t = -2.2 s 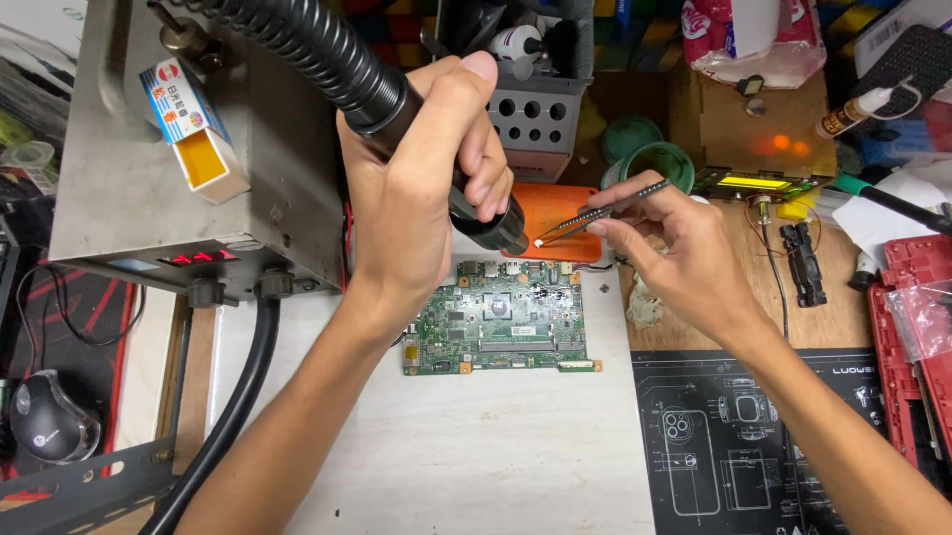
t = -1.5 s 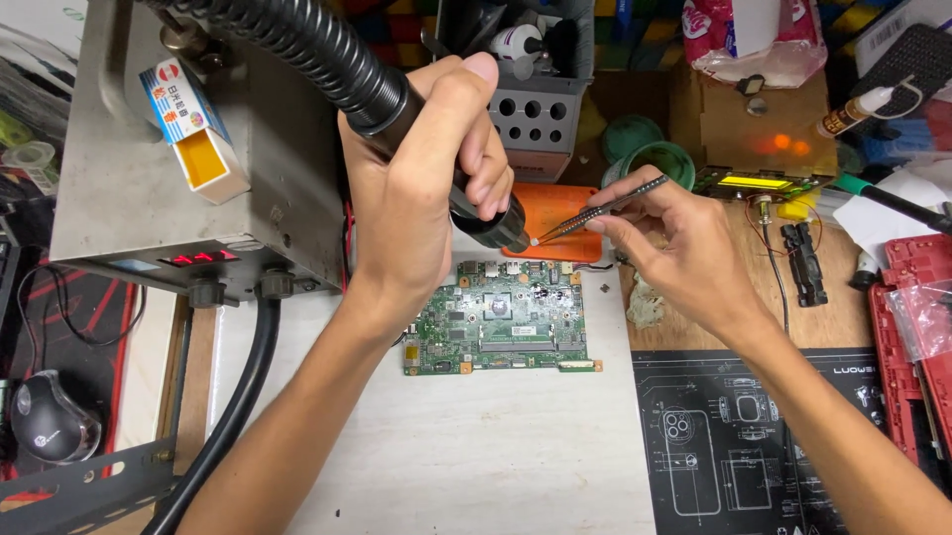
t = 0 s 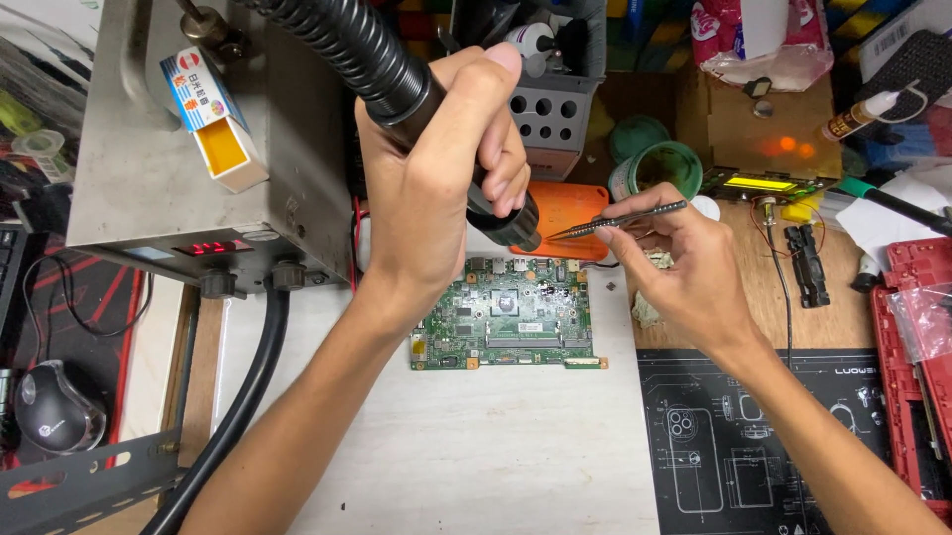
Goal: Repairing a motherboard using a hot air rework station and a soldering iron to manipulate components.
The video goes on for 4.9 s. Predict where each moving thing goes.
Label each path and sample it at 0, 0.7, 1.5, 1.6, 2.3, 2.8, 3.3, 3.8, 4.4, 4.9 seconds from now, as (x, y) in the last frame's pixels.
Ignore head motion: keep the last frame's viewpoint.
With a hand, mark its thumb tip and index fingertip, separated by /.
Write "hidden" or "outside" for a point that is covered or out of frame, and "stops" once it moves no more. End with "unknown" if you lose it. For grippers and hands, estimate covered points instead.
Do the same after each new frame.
black hot air gun handpiece with hose: (428, 126) (423, 122) (405, 110) (404, 111) (411, 114) (411, 114) (406, 113) (404, 114) (403, 111) (436, 133)
black metal tweezers: (616, 221) (611, 216) (554, 272) (555, 274) (619, 242) (615, 235) (613, 246) (600, 258) (601, 227) (641, 238)
left hand: (508, 62)/(478, 169) (503, 52)/(473, 165) (487, 42)/(459, 157) (487, 42)/(459, 153) (490, 44)/(466, 155) (489, 44)/(466, 159) (487, 44)/(464, 155) (487, 42)/(459, 153) (484, 39)/(461, 154) (522, 68)/(494, 175)
right hand: (601, 233)/(608, 219) (599, 229)/(607, 210) (584, 298)/(559, 303) (588, 306)/(562, 304) (605, 255)/(613, 236) (606, 245)/(611, 228) (598, 256)/(613, 238) (588, 266)/(600, 250) (584, 241)/(591, 221) (632, 252)/(643, 230)

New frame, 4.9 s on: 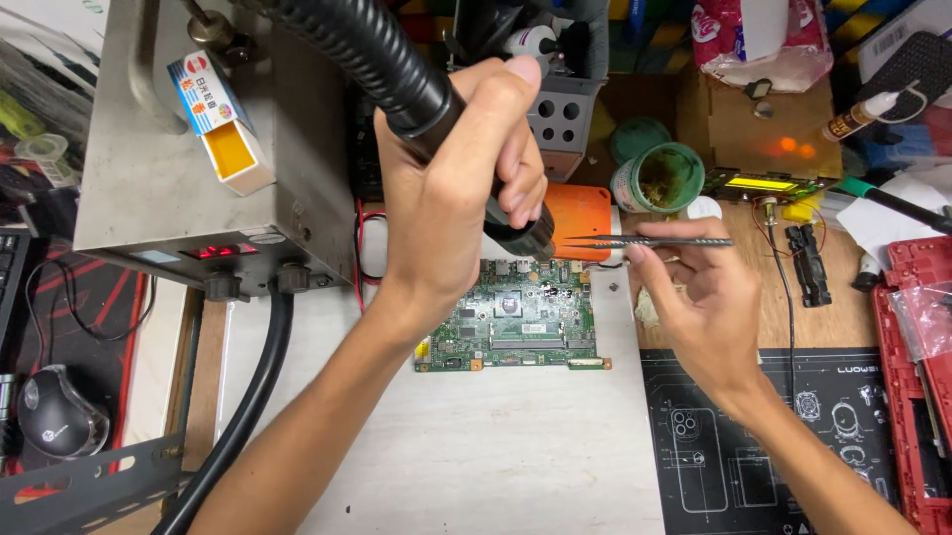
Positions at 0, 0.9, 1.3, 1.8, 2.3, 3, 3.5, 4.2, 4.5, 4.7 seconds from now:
black hot air gun handpiece with hose: (445, 140) (509, 176) (421, 144) (423, 142) (431, 140) (429, 137) (420, 133) (414, 130) (440, 142) (473, 164)
black metal tweezers: (644, 241) (698, 308) (573, 279) (580, 288) (622, 274) (606, 272) (607, 245) (604, 238) (649, 244) (675, 260)
tiny square chip: hidden hidden (539, 246) (546, 255) hidden hidden (524, 251) (515, 247) hidden hidden
left hand: (531, 75)/(502, 181) (584, 120)/(547, 212) (493, 58)/(474, 166) (511, 68)/(484, 173) (515, 67)/(484, 172) (513, 65)/(486, 171) (505, 60)/(479, 168) (498, 61)/(479, 166) (519, 76)/(493, 182) (557, 103)/(513, 199)
right hand: (635, 255)/(646, 233) (687, 318)/(697, 297) (597, 302)/(578, 296) (603, 334)/(590, 318) (609, 284)/(625, 263) (589, 281)/(606, 259) (595, 257)/(599, 239) (593, 251)/(597, 233) (641, 252)/(649, 235) (674, 266)/(681, 252)

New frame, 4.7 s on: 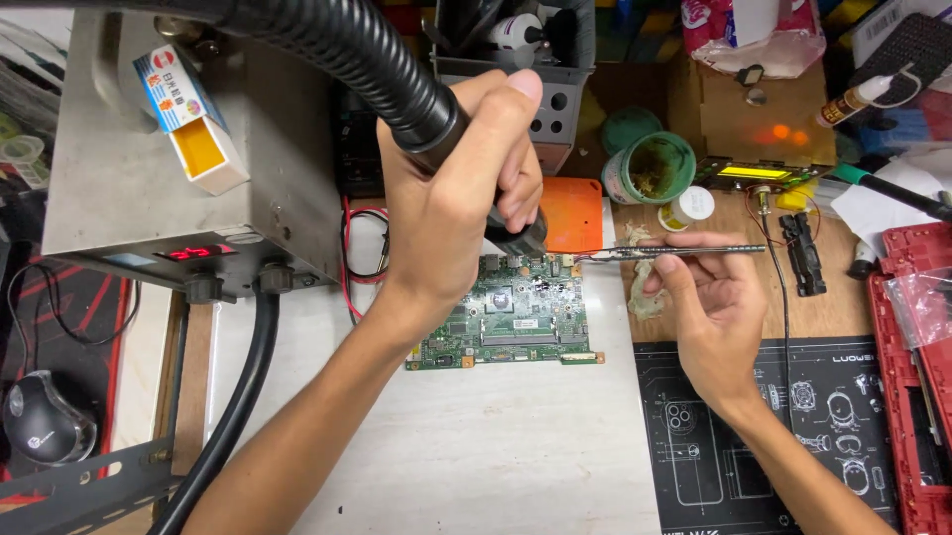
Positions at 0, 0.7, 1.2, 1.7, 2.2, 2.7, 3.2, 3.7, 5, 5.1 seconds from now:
black hot air gun handpiece with hose: (449, 155) (532, 213) (536, 223) (529, 216) (529, 219) (531, 225) stops
black metal tweezers: (666, 251) (661, 280) (656, 278) (646, 271) (643, 260) (638, 266) stops
left hand: (533, 89)/(493, 190) (606, 167)/(546, 243) (611, 179)/(559, 253) (609, 170)/(569, 254) (605, 174)/(569, 257) (607, 176)/(569, 255) (610, 175)/(572, 259) (611, 178)/(574, 260) stops
right hand: (665, 257)/(672, 243) (655, 288)/(659, 273) (655, 286)/(660, 272) (645, 276)/(643, 260) (644, 265)/(645, 249) (633, 272)/(635, 254) (636, 272)/(638, 254) stops

